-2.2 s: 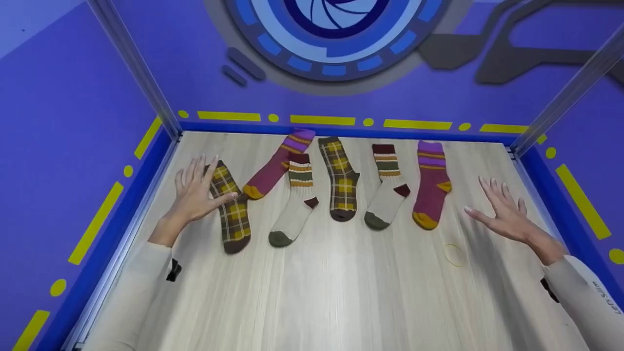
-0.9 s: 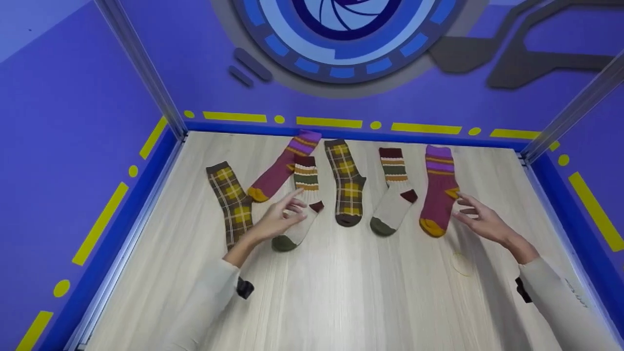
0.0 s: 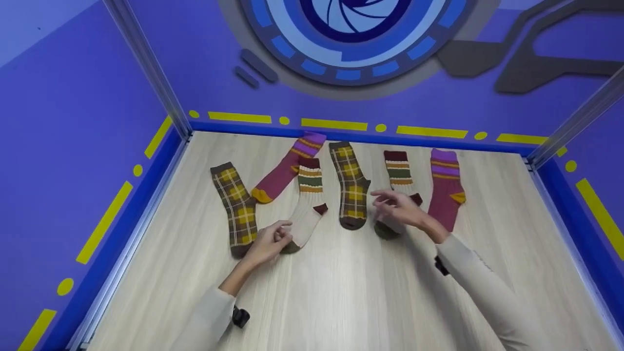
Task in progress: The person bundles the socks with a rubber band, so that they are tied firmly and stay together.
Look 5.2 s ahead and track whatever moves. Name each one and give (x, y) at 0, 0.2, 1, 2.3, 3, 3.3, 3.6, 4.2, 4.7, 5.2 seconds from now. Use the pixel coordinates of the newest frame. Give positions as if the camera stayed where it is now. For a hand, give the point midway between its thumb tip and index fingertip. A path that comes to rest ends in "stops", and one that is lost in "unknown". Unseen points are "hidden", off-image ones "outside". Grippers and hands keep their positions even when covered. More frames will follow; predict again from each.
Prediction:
cream sock with striped cuff: (310, 204) (310, 204) (309, 208) (304, 222) (303, 225) (303, 225) (305, 227) (307, 233) (309, 237) (326, 244)
left hand: (296, 233) (292, 236) (291, 249) (266, 267) (266, 269) (263, 264) (263, 268) (268, 261) (265, 259) (272, 253)
right hand: (377, 203) (354, 200) (318, 200) (330, 186) (327, 189) (330, 188) (335, 187) (339, 197) (353, 203) (382, 223)

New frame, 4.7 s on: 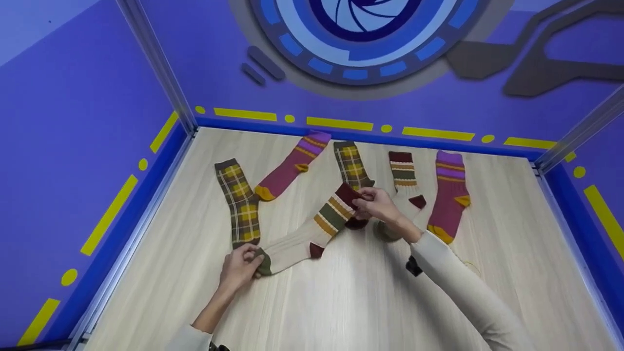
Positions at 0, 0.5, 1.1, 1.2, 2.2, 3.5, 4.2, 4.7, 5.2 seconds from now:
cream sock with striped cuff: (311, 236) (328, 244) (349, 274) (352, 279) (361, 270) stops
left hand: (267, 257) (273, 250) (299, 257) (303, 257) (307, 249) (311, 254) (320, 244) (369, 236) (390, 234)
right hand: (357, 204) (385, 224) (416, 273) (421, 281) (422, 262) (426, 268) (432, 240) (430, 200) (424, 202)

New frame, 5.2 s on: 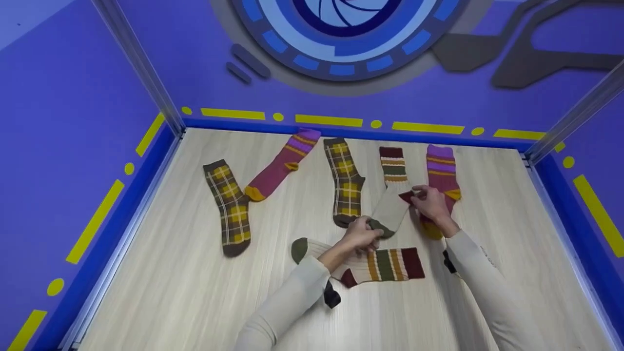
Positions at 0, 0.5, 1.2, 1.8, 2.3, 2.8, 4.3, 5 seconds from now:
cream sock with striped cuff: (397, 191) (391, 198) (373, 222) (368, 225) (369, 226) (370, 226) (360, 252) (357, 263)
left hand: (382, 230) (376, 226) (342, 248) (335, 256) (336, 257) (334, 250) (305, 234) (302, 249)
right hand: (415, 197) (411, 205) (399, 187) (396, 193) (394, 186) (405, 190) (419, 242) (413, 262)

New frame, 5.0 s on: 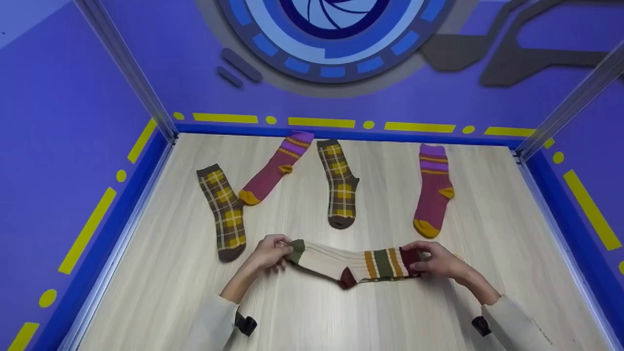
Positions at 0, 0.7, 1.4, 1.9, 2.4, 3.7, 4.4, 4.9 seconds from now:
cream sock with striped cuff: (353, 264) (348, 273) (350, 274) (349, 275) (349, 269) (338, 256) stops
brown and yellow plaid sock: (226, 211) (226, 211) (226, 211) (226, 211) (226, 211) (230, 213) (222, 232) (223, 233)
left hand: (297, 251) (294, 252) (295, 253) (294, 254) (295, 253) (233, 255) (195, 272) (183, 280)
right hand: (408, 261) (410, 267) (410, 268) (409, 269) (409, 268) (383, 239) (318, 227) (262, 220)

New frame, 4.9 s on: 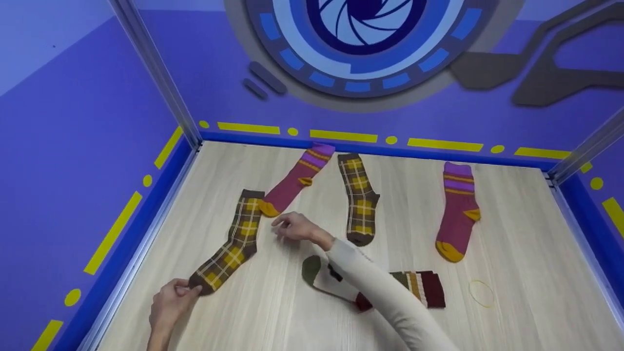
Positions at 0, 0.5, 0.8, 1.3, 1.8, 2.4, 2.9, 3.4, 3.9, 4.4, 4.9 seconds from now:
brown and yellow plaid sock: (241, 243) (222, 249) (219, 251) (218, 256) (216, 271) (217, 276) (223, 262) (246, 248) (277, 244) (308, 244) (340, 251)
left hand: (199, 288) (172, 279) (167, 274) (167, 274) (167, 274) (174, 273) (172, 263) (194, 251) (223, 244) (251, 246) (282, 248)
right hand: (280, 232) (267, 231) (258, 231) (254, 229) (258, 233) (256, 241) (271, 226) (303, 221) (339, 222) (372, 225) (409, 241)

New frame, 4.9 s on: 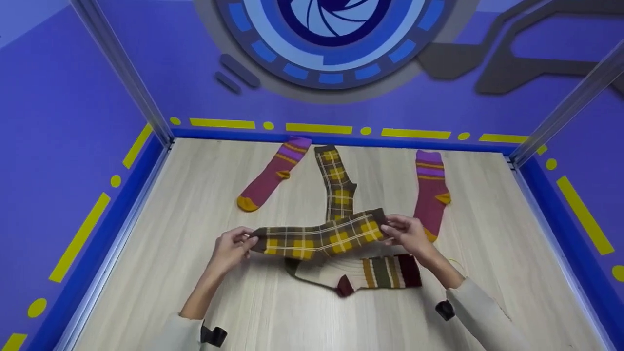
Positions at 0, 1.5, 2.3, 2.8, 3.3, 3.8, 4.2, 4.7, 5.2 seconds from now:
brown and yellow plaid sock: (320, 240) (351, 274) (345, 273) stops
brown and yellow plaid sock: (338, 188) (338, 188) (338, 188) (338, 188) (338, 188) (338, 188) (340, 191) (352, 208) (344, 209)
left hand: (262, 241) (297, 259) (289, 259) (283, 259) (310, 241) (337, 238) (334, 239) (315, 233) (301, 219)
right hand: (386, 226) (417, 267) (410, 267) (406, 265) (409, 242) (363, 198) (355, 199) (364, 221) (376, 208)

